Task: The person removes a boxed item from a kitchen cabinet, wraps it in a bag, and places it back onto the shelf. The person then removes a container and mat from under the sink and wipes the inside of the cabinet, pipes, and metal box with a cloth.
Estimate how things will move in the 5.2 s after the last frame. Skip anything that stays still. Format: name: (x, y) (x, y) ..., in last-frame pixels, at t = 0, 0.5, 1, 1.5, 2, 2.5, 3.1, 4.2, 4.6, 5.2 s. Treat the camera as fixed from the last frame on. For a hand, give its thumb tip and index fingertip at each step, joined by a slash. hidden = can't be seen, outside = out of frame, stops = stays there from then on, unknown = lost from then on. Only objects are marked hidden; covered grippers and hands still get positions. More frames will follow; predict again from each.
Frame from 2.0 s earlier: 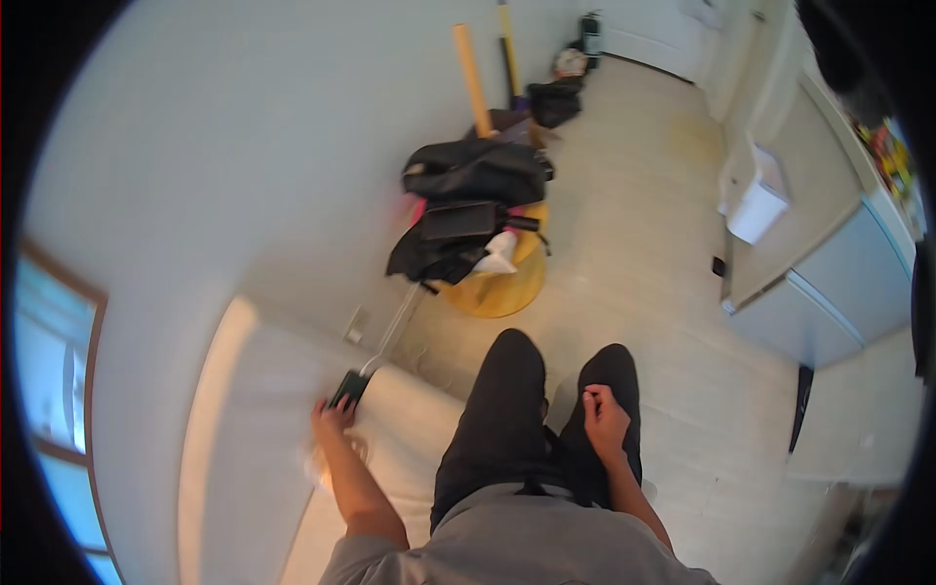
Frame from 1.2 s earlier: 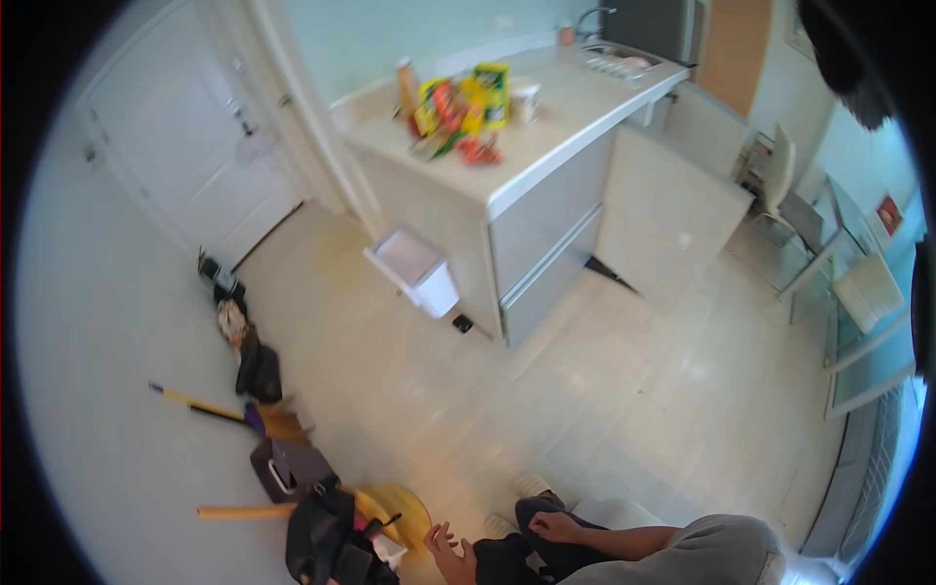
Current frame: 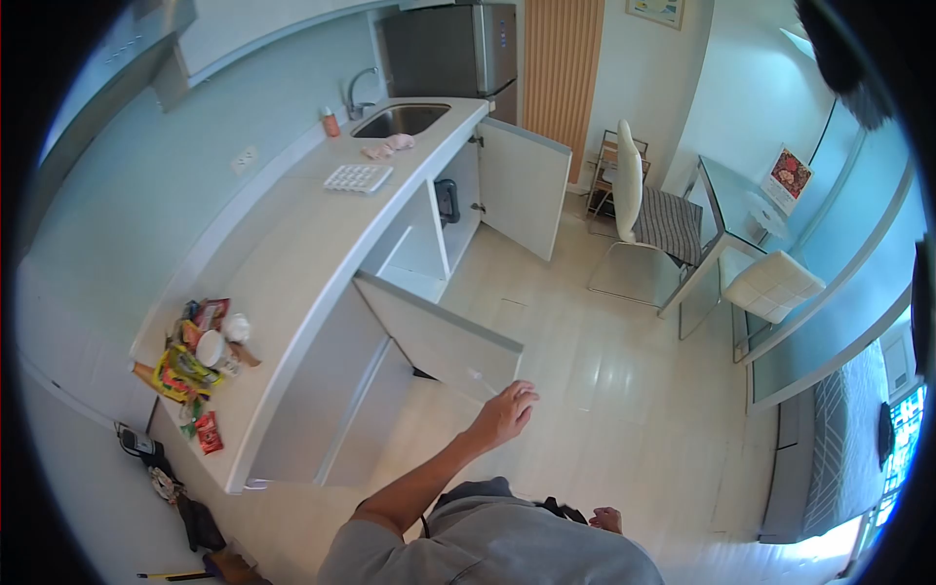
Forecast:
white and green exhaust fan box: hidden hidden hidden hidden (326, 242) (326, 242) (333, 257) (371, 240) (374, 233) (426, 253)
black plastic bag: hidden hidden hidden hidden (337, 248) (337, 248) (338, 260) (377, 244) (382, 245) (410, 213)
dark brown cloth: hidden (470, 369) (470, 369) (470, 369) (470, 369) (433, 361) hidden (395, 211) (394, 203) (432, 220)
left hand: (530, 411)/(536, 399) (601, 315)/(602, 306) (565, 260)/(563, 255) (504, 302)/(502, 300) (472, 348)/(469, 347) (452, 334)/(450, 335) (392, 275)/(384, 272) (314, 249)/(308, 252) (333, 239)/(326, 242) (444, 268)/(421, 271)
right hand: (596, 509)/(593, 510) (668, 409)/(666, 414) (610, 258)/(608, 260) (511, 231)/(505, 231) (506, 285)/(502, 284) (482, 274)/(478, 274) (347, 210)/(344, 209) (400, 199)/(398, 197) (396, 196)/(389, 199) (453, 224)/(437, 222)

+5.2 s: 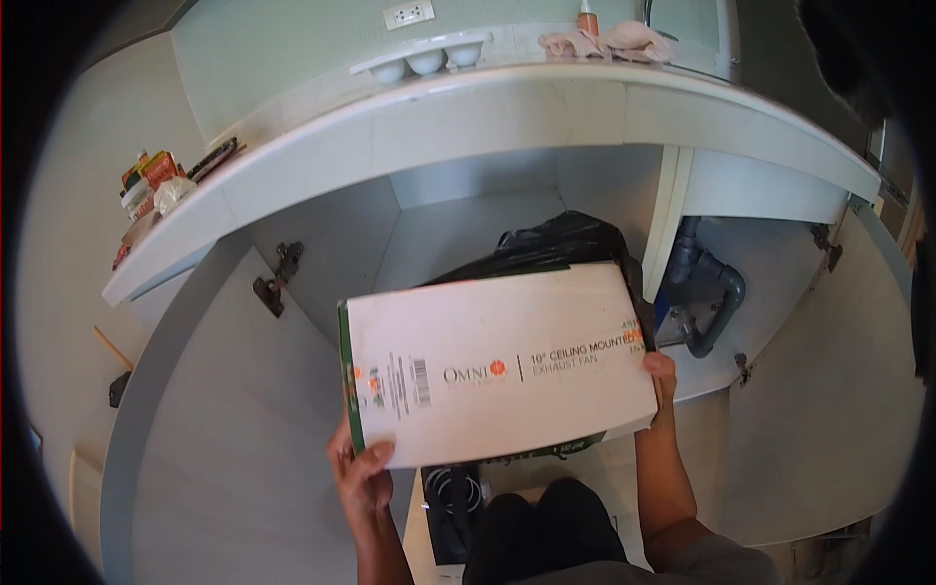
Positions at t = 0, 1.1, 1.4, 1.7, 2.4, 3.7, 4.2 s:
white and green exhaust fan box: (497, 363) (505, 480) (487, 476) (494, 470) (504, 470) (518, 474) (526, 479)
black plastic bag: (563, 246) (519, 419) (571, 438) (551, 442) (554, 436) (580, 443) (590, 446)
dark brown cloth: (642, 314) (549, 433) (503, 441) (546, 458) (576, 452) (599, 452) (603, 462)
left hand: (384, 448)/(369, 386) (464, 516)/(450, 486) (458, 488)/(450, 468) (491, 469)/(479, 445) (517, 494)/(516, 450) (548, 514)/(537, 472) (536, 461)/(557, 425)
right hand: (640, 367)/(621, 327) (548, 472)/(551, 431) (499, 470)/(513, 457) (536, 457)/(543, 449) (566, 459)/(585, 441) (583, 484)/(601, 448) (575, 493)/(599, 460)

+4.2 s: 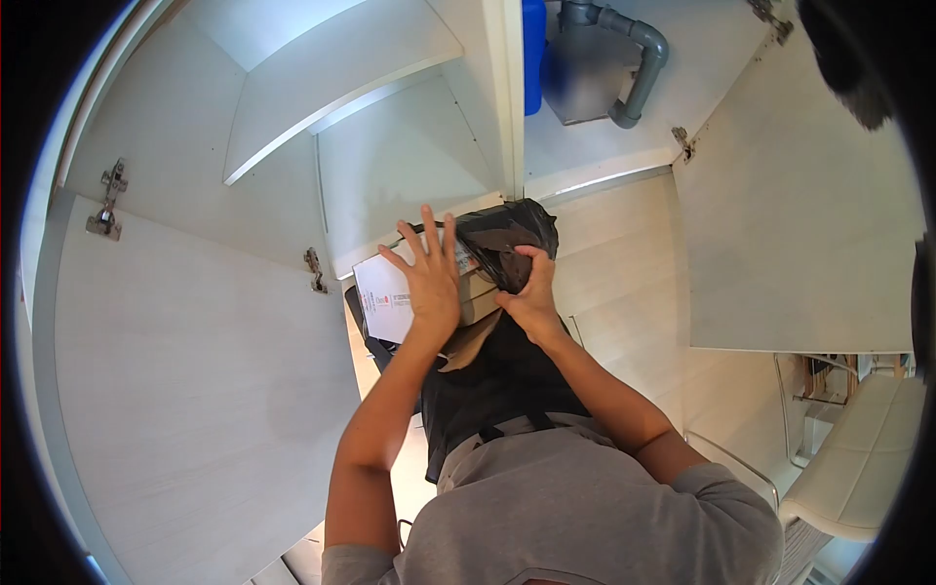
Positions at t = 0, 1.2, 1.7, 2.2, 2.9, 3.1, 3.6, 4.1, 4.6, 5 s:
white and green exhaust fan box: (439, 292) (441, 291) (433, 308) (431, 310) (422, 290) (426, 282) (435, 293) (445, 290) (445, 297) (440, 306)
black plastic bag: (505, 234) (489, 235) (482, 242) (477, 245) (496, 230) (509, 229) (498, 225) (484, 230) (462, 236) (500, 248)
dark brown cloth: (526, 252) (519, 219) (518, 240) (521, 256) (512, 218) (521, 221) (517, 208) (522, 219) (508, 218) (508, 219)
left hand: (441, 268)/(450, 215) (363, 310)/(379, 267) (387, 310)/(404, 257) (394, 327)/(411, 283) (385, 239)/(388, 232) (395, 225)/(392, 224) (407, 264)/(412, 254) (420, 305)/(428, 275) (441, 330)/(447, 300) (401, 278)/(406, 270)
right hand: (501, 296)/(519, 249) (495, 255)/(522, 224) (512, 269)/(519, 247) (518, 286)/(526, 264) (513, 249)/(515, 217) (518, 246)/(515, 218) (523, 246)/(513, 215) (520, 241)/(518, 214) (508, 234)/(508, 213) (507, 226)/(515, 221)

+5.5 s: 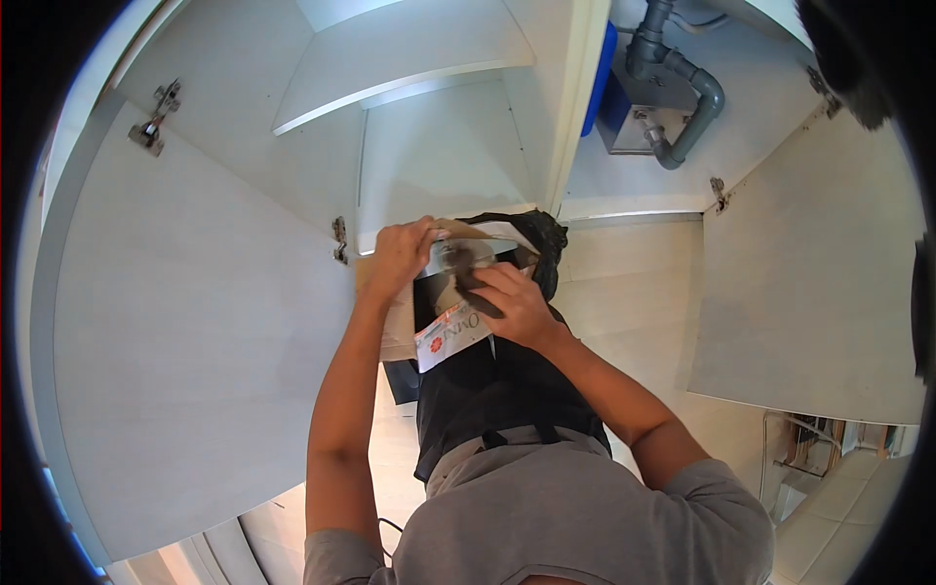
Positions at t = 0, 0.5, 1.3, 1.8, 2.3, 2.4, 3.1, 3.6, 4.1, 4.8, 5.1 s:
white and green exhaust fan box: (450, 295) (443, 290) (435, 285) (429, 285) (435, 282) (434, 285) (444, 284) (432, 279) (420, 271) (417, 302) (412, 308)
black plastic bag: (544, 241) (537, 244) (528, 239) (528, 242) (532, 238) (534, 241) (533, 235) (525, 232) (515, 236) (508, 245) (498, 253)
dark brown cloth: (472, 281) (470, 277) (489, 247) (425, 243) (482, 239) (434, 242) (498, 276) (472, 258) (421, 276) (451, 303) (440, 302)
left hand: (436, 225)/(429, 230) (455, 223)/(444, 226) (418, 216)/(416, 213) (406, 221)/(400, 216) (413, 212)/(411, 214) (417, 215)/(412, 219) (422, 238)/(426, 231) (409, 228)/(412, 225) (423, 302)/(395, 268) (426, 394)/(425, 389) (431, 394)/(432, 384)
right hand: (478, 308)/(478, 291) (481, 292)/(484, 286) (490, 268)/(494, 245) (435, 270)/(424, 249) (481, 256)/(478, 238) (439, 268)/(429, 252) (504, 288)/(502, 262) (470, 288)/(461, 269) (438, 298)/(421, 285) (455, 317)/(438, 290) (456, 310)/(433, 293)

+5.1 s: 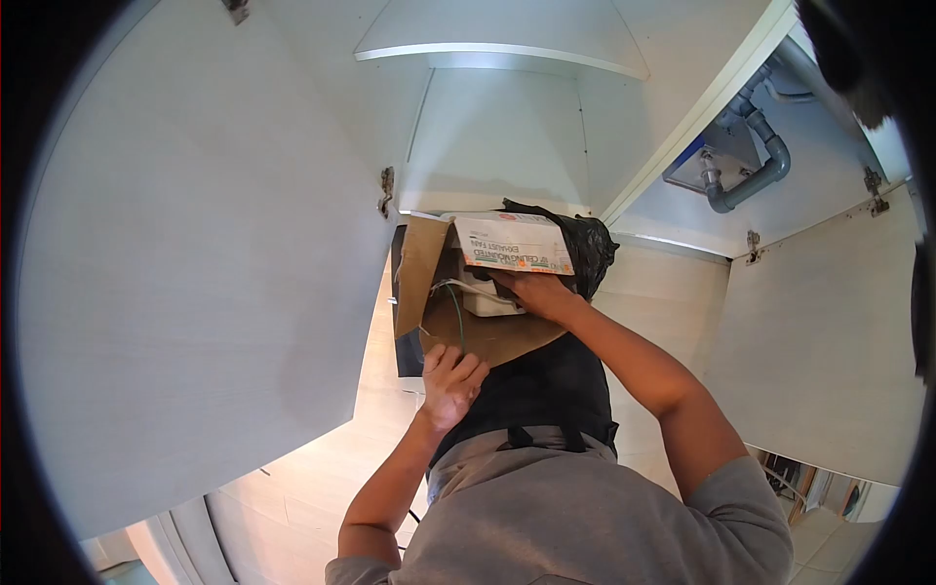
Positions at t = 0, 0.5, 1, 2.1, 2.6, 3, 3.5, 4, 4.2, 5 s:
white and green exhaust fan box: (480, 282) (470, 288) (474, 282) (516, 277) (527, 280) (514, 278) (515, 270) (510, 257) (508, 259) (506, 265)
black plastic bag: (585, 249) (577, 268) (581, 268) (613, 265) (620, 271) (617, 270) (609, 258) (590, 239) (590, 233) (605, 271)
dark brown cloth: (497, 282) (480, 284) (513, 303) (525, 305) (622, 373) (612, 362) stops
left hand: (480, 378)/(484, 368) (488, 387)/(493, 378) (457, 339)/(460, 341) (466, 350)/(478, 345) (468, 324)/(461, 318) (466, 307)/(446, 272) (437, 299)/(430, 269) (455, 303)/(476, 266) (496, 299)/(488, 267) (520, 322)/(537, 295)
right hand: (506, 294)/(487, 271) (451, 307)/(441, 298) (529, 316)/(521, 309) (555, 315)/(545, 316) (614, 363)/(620, 349) (533, 305)/(536, 281) (525, 268)/(519, 247) (568, 244)/(586, 216) (580, 247)/(584, 230) (571, 316)/(582, 311)

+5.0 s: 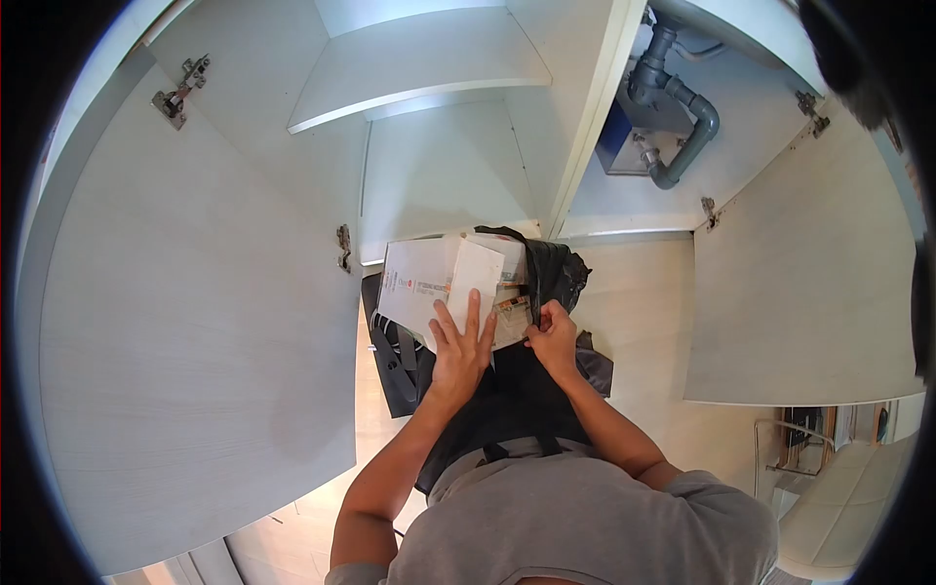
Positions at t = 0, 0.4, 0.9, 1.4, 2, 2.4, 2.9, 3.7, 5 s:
white and green exhaust fan box: (456, 292) (453, 272) (450, 267) (470, 277) (596, 357) (628, 409) (622, 460) (599, 404) (575, 341)
black plastic bag: (553, 275) (543, 251) (511, 214) (514, 217) (532, 276) (635, 313) (649, 366) (726, 371) (606, 433)
left hand: (479, 341)/(489, 313) (517, 317)/(513, 293) (529, 312)/(521, 295) (405, 272)/(407, 274) (524, 394)/(509, 361) (533, 337)/(540, 305) (513, 417)/(539, 396) (459, 351)/(446, 330) (499, 468)/(517, 461)
right hand: (530, 326)/(539, 319) (541, 251)/(549, 249) (503, 235)/(529, 225) (531, 251)/(545, 231) (681, 367)/(690, 345) (691, 437)/(702, 415) (720, 435)/(716, 425) (743, 360)/(750, 344) (684, 240)/(676, 220)

